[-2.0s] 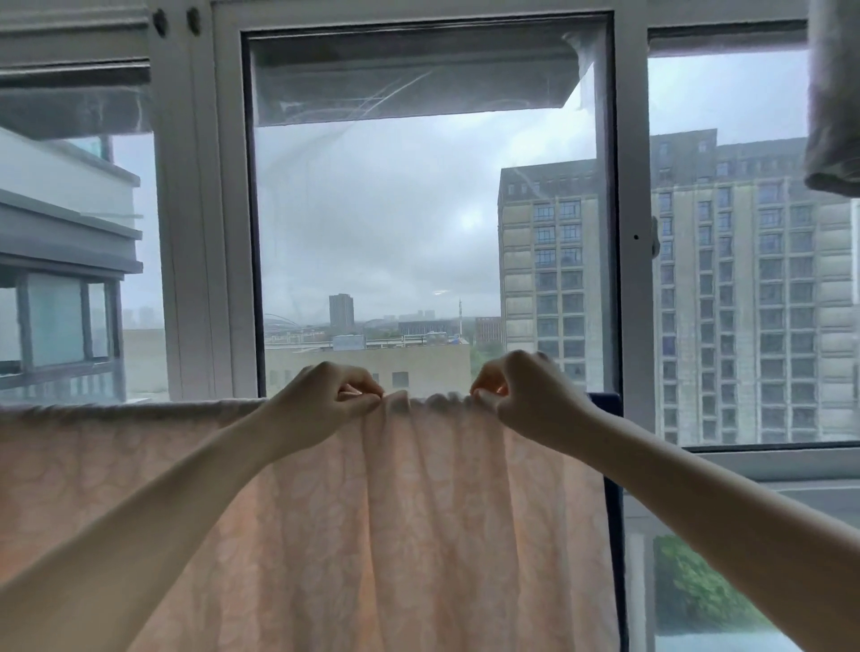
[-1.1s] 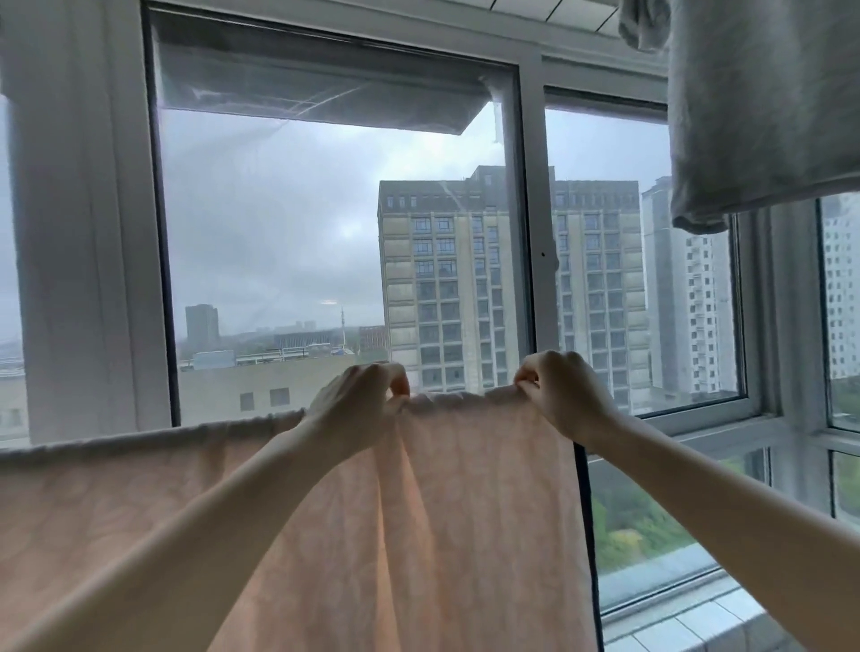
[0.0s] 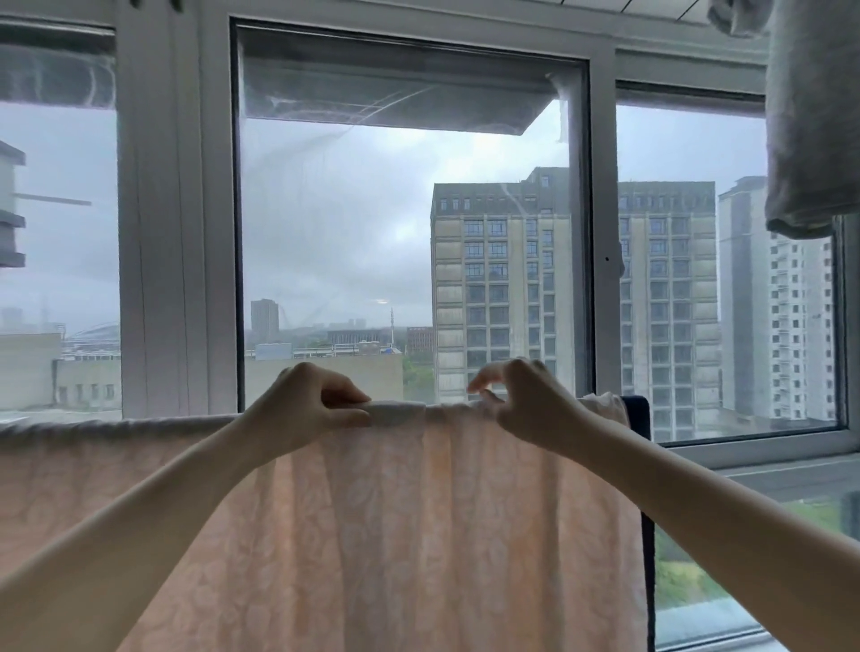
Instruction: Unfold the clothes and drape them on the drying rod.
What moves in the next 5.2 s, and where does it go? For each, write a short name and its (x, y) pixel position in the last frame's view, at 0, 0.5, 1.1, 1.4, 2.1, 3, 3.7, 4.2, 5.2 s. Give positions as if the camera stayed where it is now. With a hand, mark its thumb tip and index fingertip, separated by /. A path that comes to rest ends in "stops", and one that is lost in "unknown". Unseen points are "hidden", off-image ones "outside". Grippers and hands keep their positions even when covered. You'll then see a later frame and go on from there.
pink leaf-patterned sheet with navy trim: (343, 531) (307, 530) (186, 542) (184, 535) (149, 543) (137, 539) (83, 553) outside outside
left hand: (370, 420)/(370, 405) (295, 403)/(292, 406) (189, 429)/(190, 424) (149, 398)/(148, 404) (105, 420)/(114, 420) (112, 417)/(108, 422) (55, 428)/(60, 419) outside outside
right hand: (483, 394)/(469, 385) (453, 388)/(454, 394) (289, 404)/(286, 402) (338, 380)/(334, 388) (224, 404)/(225, 410) (176, 419)/(191, 427) (160, 412)/(163, 415) (30, 427)/(63, 433) (17, 436)/(63, 451)

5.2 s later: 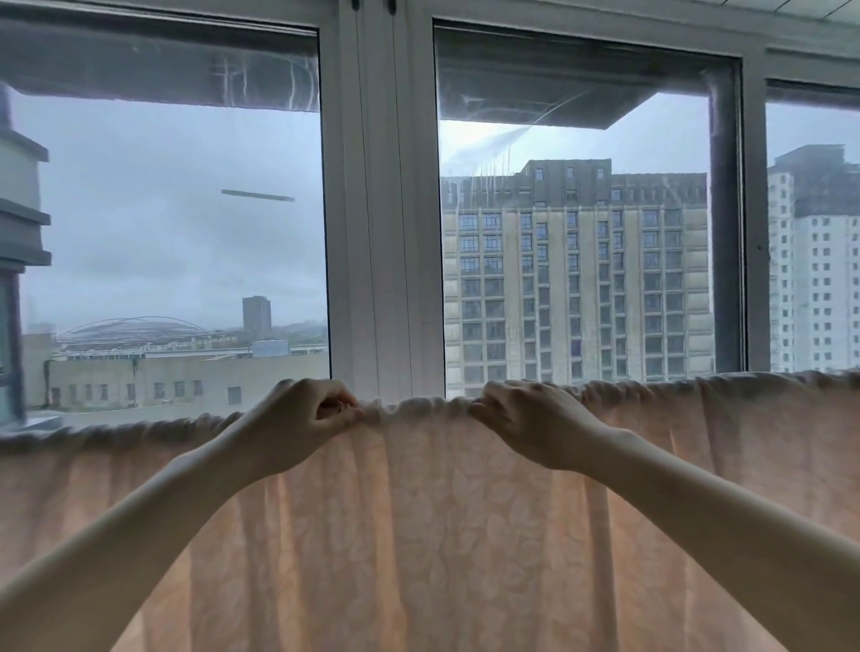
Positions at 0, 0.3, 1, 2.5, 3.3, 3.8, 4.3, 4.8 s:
pink leaf-patterned sheet with navy trim: (430, 527) (431, 522) (407, 518) (193, 559) (206, 536) (227, 547) (207, 543) (176, 557)
left hand: (361, 409)/(362, 408) (353, 406)/(356, 409) (313, 424)/(314, 413) (129, 446)/(151, 421) (170, 436)/(187, 420) (186, 435)/(193, 419) (191, 436)/(199, 421) (103, 443)/(115, 425)
right hand: (468, 406)/(493, 419) (481, 393)/(488, 411) (402, 410)/(401, 401) (227, 410)/(236, 418) (226, 428)/(220, 415) (298, 423)/(283, 421) (213, 428)/(225, 416) (147, 446)/(156, 410)

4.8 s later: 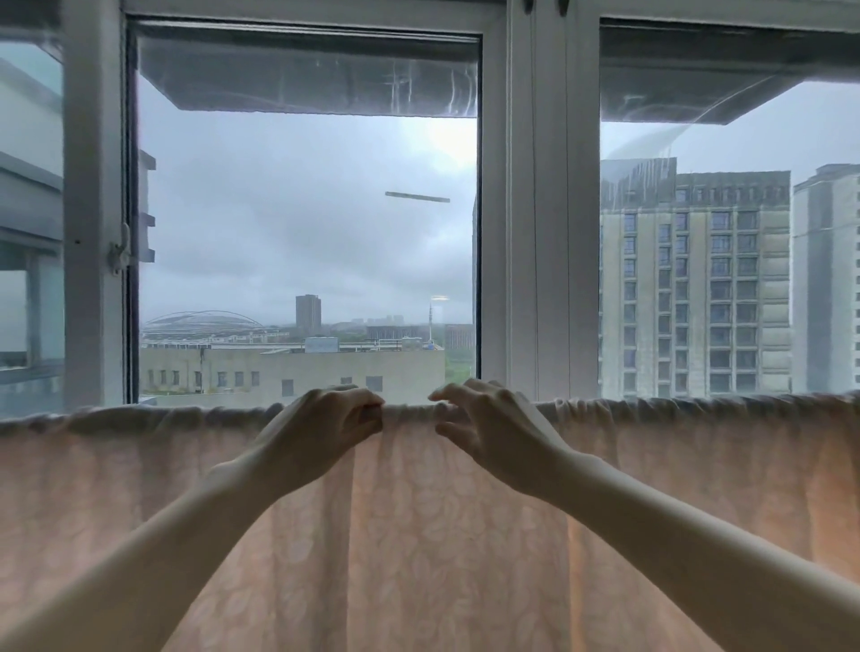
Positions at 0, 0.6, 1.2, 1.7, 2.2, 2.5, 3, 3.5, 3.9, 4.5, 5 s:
pink leaf-patterned sheet with navy trim: (470, 531) (477, 534) (459, 528) (366, 531) (320, 549) (292, 545) (292, 540) (316, 549) (304, 555) (246, 562) (160, 561)
left hand: (388, 420)/(387, 404) (414, 423)/(414, 411) (398, 421)/(394, 390) (288, 423)/(296, 411) (269, 430)/(273, 417) (238, 414)/(252, 398) (216, 418)/(217, 415) (278, 416)/(282, 412) (176, 417)/(180, 410) (88, 414)/(96, 409) outside
right hand: (432, 426)/(428, 393) (488, 416)/(492, 412) (428, 419)/(434, 404) (340, 417)/(345, 414) (384, 422)/(381, 419) (291, 422)/(307, 400) (300, 408)/(300, 407) (375, 409)/(373, 409) (279, 408)/(283, 404) (196, 404)/(201, 407) (77, 415)/(105, 404)

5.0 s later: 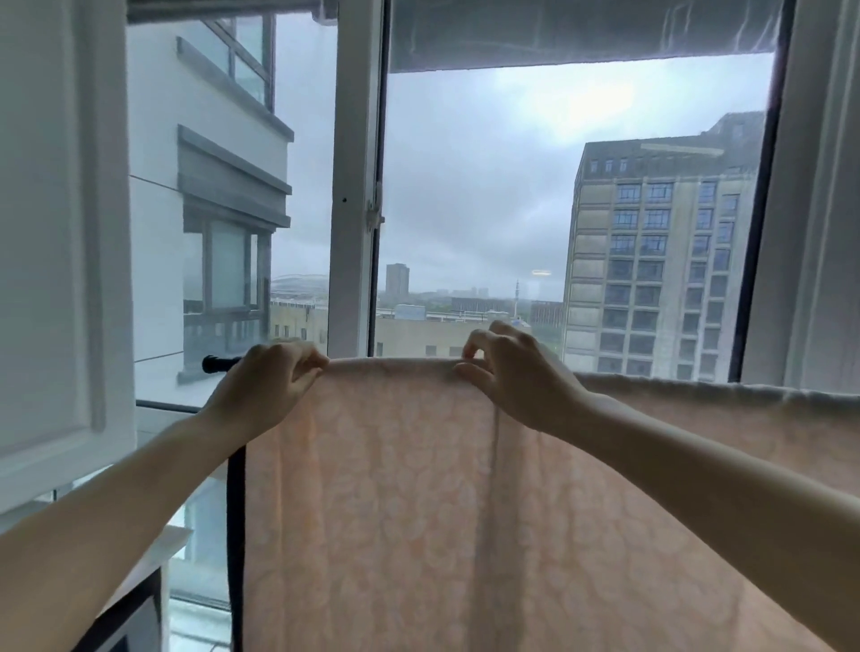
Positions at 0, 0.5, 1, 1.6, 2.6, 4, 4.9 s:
pink leaf-patterned sheet with navy trim: (544, 518) (462, 541) (431, 524) (410, 492) (307, 492) (317, 493) (324, 504)
left hand: (320, 370)/(329, 360) (288, 365)/(288, 353) (252, 366)/(215, 340) (236, 351)/(235, 347) (173, 397)/(179, 393) (209, 412)/(215, 411) (205, 369)/(219, 372)
right hand: (455, 364)/(466, 356) (407, 329)/(412, 338) (354, 360)/(370, 366) (341, 355)/(338, 358) (229, 344)/(233, 353) (267, 362)/(273, 366) (281, 351)/(301, 357)

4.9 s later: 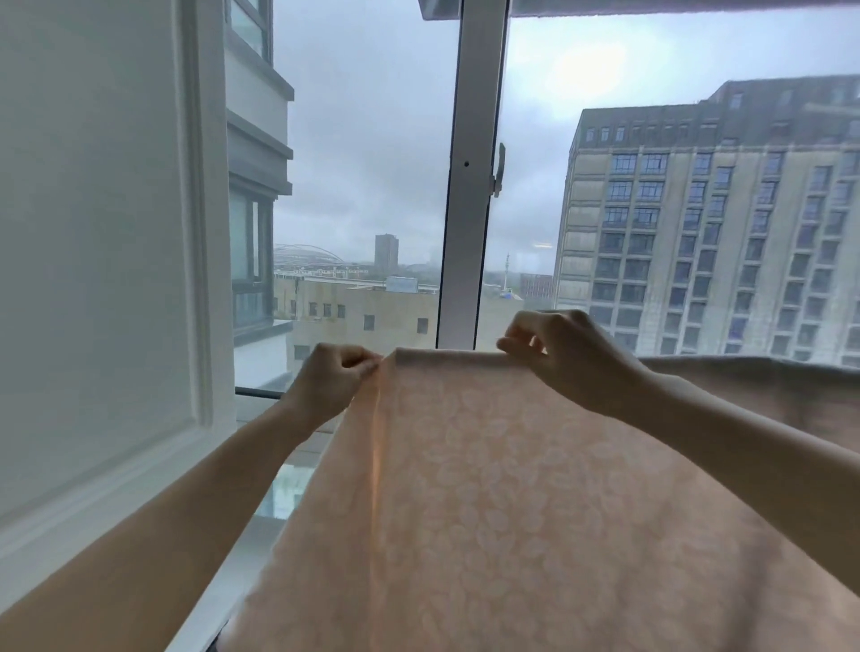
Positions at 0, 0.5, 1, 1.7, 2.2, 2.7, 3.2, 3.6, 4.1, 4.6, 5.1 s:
pink leaf-patterned sheet with navy trim: (571, 518) (633, 522) (678, 546) (748, 547) (778, 548) (804, 543) (807, 544) (858, 553) outside outside outside
left hand: (374, 359)/(386, 362) (436, 345)/(438, 352) (469, 357)/(465, 359) (512, 355)/(494, 370) (556, 357)/(540, 362) (631, 357)/(614, 362) (637, 353)/(630, 363) (778, 356)/(747, 359) outside/(827, 360) outside/(842, 387) outside
right hand: (498, 341)/(513, 347) (601, 362)/(599, 362) (601, 373)/(605, 377) (702, 360)/(702, 363) (756, 353)/(745, 352) (810, 365)/(805, 364) outside/(854, 355) outside outside outside outside

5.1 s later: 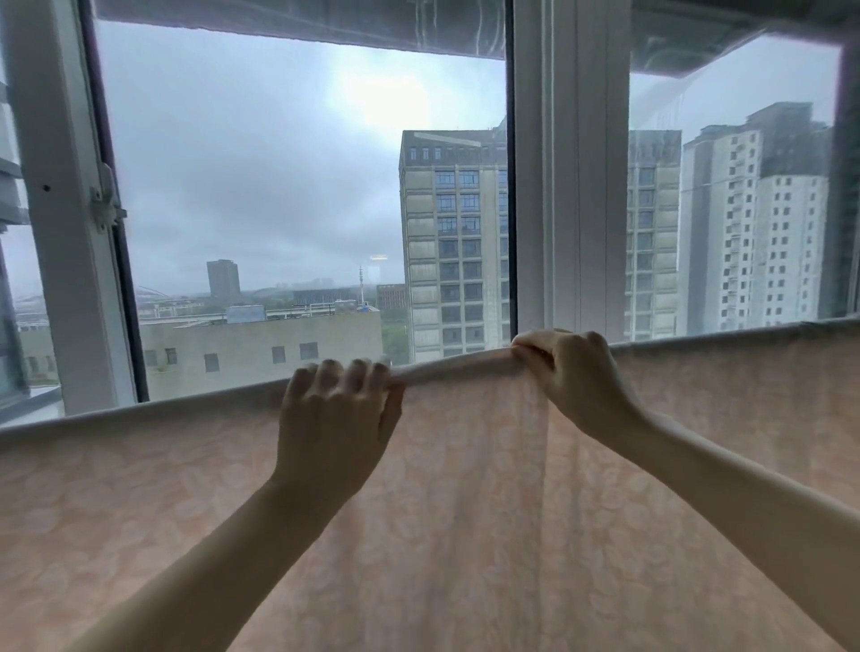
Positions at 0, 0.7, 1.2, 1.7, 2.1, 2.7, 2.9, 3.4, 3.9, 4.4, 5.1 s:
pink leaf-patterned sheet with navy trim: (477, 508) (514, 496) (551, 493) (621, 490) (648, 487) (670, 476) (662, 473) (683, 472) (739, 460) (745, 459) (774, 449)
left hand: (392, 378)/(373, 366) (458, 395)/(451, 355) (544, 396)/(529, 349) (539, 388)/(525, 340) (547, 386)/(527, 342) (628, 376)/(617, 335) (626, 375)/(614, 336) (663, 374)/(644, 331) (728, 362)/(702, 326) (722, 359)/(695, 326) (772, 362)/(740, 324)
right hand: (512, 348)/(509, 344) (548, 362)/(541, 352) (593, 340)/(591, 347) (624, 350)/(623, 347) (666, 320)/(673, 326) (701, 332)/(692, 328) (716, 338)/(707, 334) (742, 313)/(739, 321) (746, 324)/(742, 326) (771, 322)/(770, 322) (836, 318)/(824, 311)

